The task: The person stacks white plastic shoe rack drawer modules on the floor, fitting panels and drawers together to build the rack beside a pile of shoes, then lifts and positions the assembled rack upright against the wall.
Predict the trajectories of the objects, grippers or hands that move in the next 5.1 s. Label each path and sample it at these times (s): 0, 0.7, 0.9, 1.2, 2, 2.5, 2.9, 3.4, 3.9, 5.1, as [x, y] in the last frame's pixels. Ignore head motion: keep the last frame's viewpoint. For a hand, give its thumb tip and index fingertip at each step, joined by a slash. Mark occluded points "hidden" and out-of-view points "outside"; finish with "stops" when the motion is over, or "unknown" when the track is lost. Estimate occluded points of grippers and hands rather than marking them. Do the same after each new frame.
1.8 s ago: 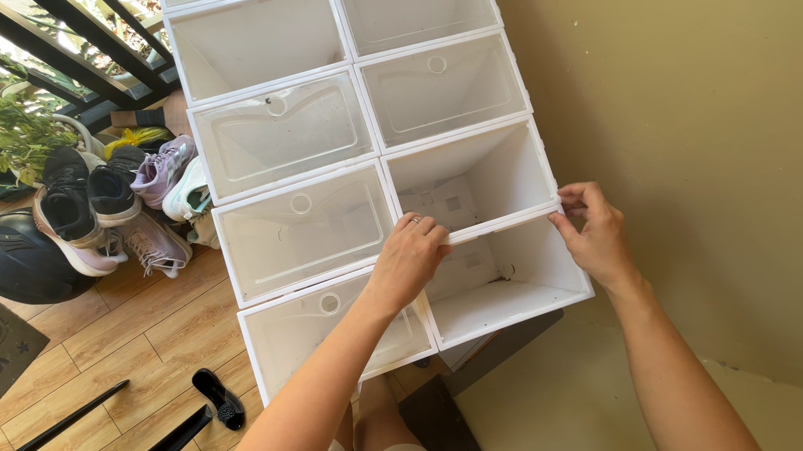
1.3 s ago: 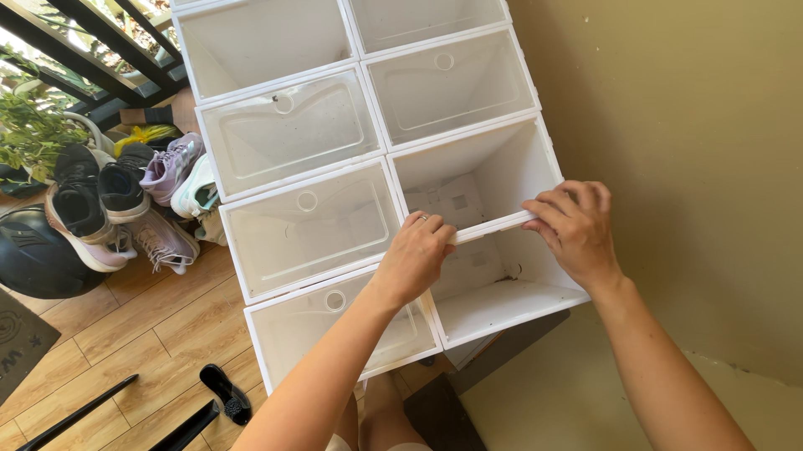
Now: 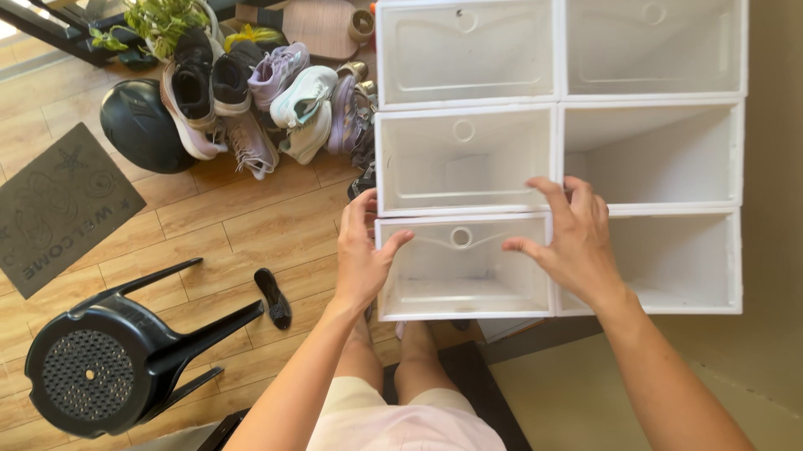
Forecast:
white plastic shoe rack: [556, 125] [547, 139] [549, 139] [549, 134] [548, 128] [550, 145] [548, 175] [554, 163] stops
left hand: [410, 233]/[379, 191] [398, 225]/[374, 205] [403, 224]/[392, 204] [421, 231]/[421, 208] [412, 232]/[423, 205] [405, 234]/[377, 214] [385, 220]/[377, 225] [386, 189]/[376, 198] [384, 189]/[376, 194] [394, 200]/[382, 202]
right hand: [504, 241]/[535, 182] [502, 237]/[535, 197] [503, 235]/[530, 200] [502, 231]/[528, 206] [497, 232]/[524, 207] [509, 239]/[555, 240] [518, 232]/[545, 243] [523, 239]/[547, 254] [520, 233]/[543, 245] [530, 228]/[555, 241]

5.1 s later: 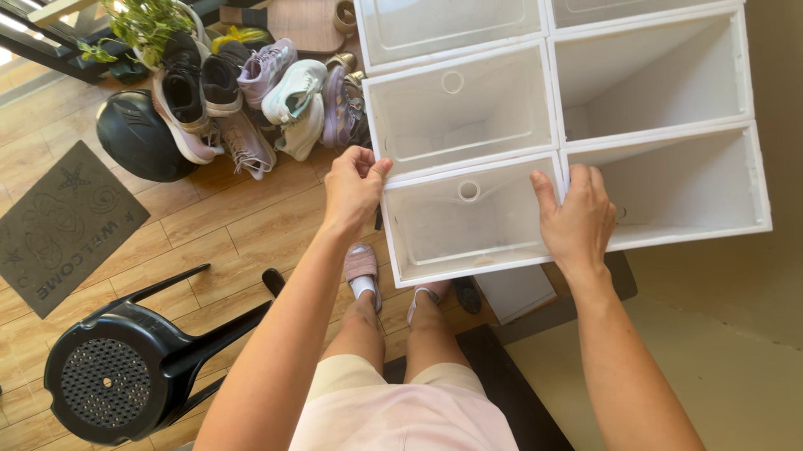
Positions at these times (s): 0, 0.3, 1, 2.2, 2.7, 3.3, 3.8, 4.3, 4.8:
white plastic shoe rack: [552, 94] [555, 84] [560, 71] outside outside outside outside outside outside
left hand: [389, 160]/[377, 165] [391, 155]/[379, 156] [389, 157]/[382, 161] [577, 113]/[573, 110] [550, 119]/[578, 103] [562, 113]/[595, 102] [573, 99]/[598, 98] [603, 100]/[603, 96] [622, 193]/[654, 173]
right hand: [534, 173]/[563, 185] [533, 165]/[564, 177] [537, 165]/[565, 175] [546, 148]/[585, 143] [554, 142]/[590, 138] [573, 127]/[613, 126] [585, 125]/[624, 122] [636, 154]/[703, 142] [637, 341]/[627, 341]

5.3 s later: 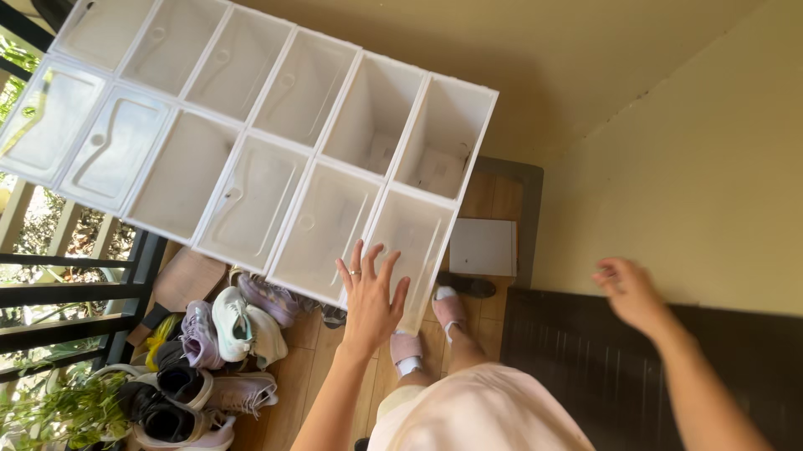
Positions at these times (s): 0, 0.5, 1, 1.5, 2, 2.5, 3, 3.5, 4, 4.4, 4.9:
white plastic shoe rack: [248, 132] [251, 145] [250, 142] [263, 145] [257, 139] stops
orange pencil: hidden hidden hidden hidden hidden hidden [526, 216] [519, 216] [506, 222] [536, 222] [427, 207]
left hand: [404, 279]/[396, 252] [415, 284]/[407, 257] [409, 297]/[401, 270] [405, 318]/[395, 289] [347, 285]/[337, 257] [514, 283]/[514, 264] [490, 252]/[487, 248] [467, 245]/[466, 242] [467, 245]/[466, 243] [519, 267]/[513, 262] [408, 313]/[400, 291]
right hand: [589, 269]/[594, 257] [625, 323]/[628, 309] [616, 328]/[625, 315] [592, 326]/[605, 314] [608, 334]/[620, 310] [595, 289]/[603, 278] [526, 247]/[527, 251] [510, 227]/[514, 230] [500, 227]/[502, 229] [521, 230]/[521, 229] [412, 239]/[420, 234]

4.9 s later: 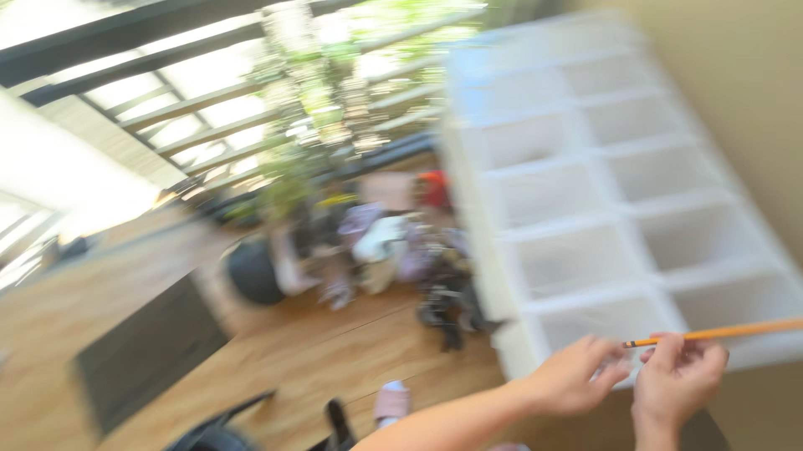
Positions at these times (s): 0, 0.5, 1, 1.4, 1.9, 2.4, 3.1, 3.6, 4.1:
white plastic shoe rack: [602, 200] [602, 200] [602, 200] [602, 200] [602, 200] [602, 200] [602, 200] [602, 200] [607, 170]
orange pencil: [709, 333] [360, 201] [442, 177] [453, 142] [315, 127] hidden hidden hidden hidden
left hand: [622, 373]/[621, 354] [343, 196]/[360, 206] [437, 164]/[449, 176] [449, 148]/[458, 155] [322, 136]/[322, 142] [390, 108]/[413, 130] [457, 128]/[463, 137] [546, 209]/[551, 183] [529, 243]/[506, 210]
right hand: [672, 337]/[680, 341] [385, 242]/[396, 246] [461, 202]/[461, 203] [453, 165]/[451, 165] [367, 167]/[379, 165] [392, 67]/[396, 70] [530, 133]/[532, 138] outside [737, 353]/[705, 359]

